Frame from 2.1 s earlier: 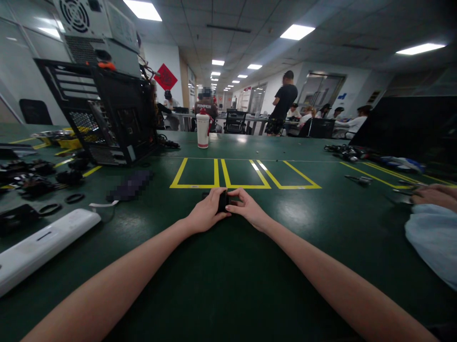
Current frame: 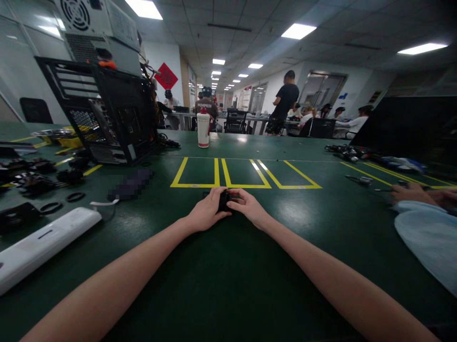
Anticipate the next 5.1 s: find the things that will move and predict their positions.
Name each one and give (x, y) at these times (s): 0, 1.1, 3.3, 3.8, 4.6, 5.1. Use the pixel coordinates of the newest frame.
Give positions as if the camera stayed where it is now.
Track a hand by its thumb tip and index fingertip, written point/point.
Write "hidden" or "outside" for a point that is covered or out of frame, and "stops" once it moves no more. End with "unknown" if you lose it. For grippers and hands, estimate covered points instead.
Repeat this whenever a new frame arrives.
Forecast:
small black plastic device: (224, 200) (223, 200) (161, 326) (190, 258) (213, 205) (223, 195)
right hand: (229, 204)/(229, 194) (231, 206)/(229, 195) outside/(161, 290) (271, 277)/(264, 259) (228, 210)/(226, 203) (230, 198)/(228, 193)

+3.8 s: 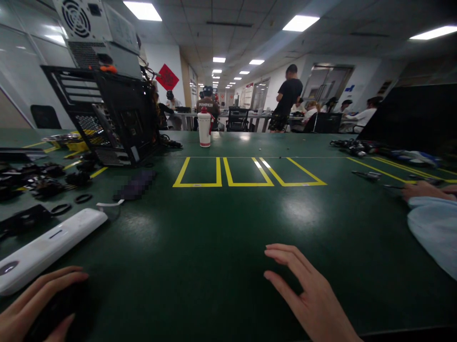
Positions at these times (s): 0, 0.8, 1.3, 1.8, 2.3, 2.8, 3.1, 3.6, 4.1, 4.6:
small black plastic device: (192, 256) (214, 203) (224, 193) stops
right hand: (272, 275)/(265, 257) (229, 208)/(227, 202) (231, 196)/(229, 192) (233, 195)/(232, 185) (232, 199)/(230, 188) stops

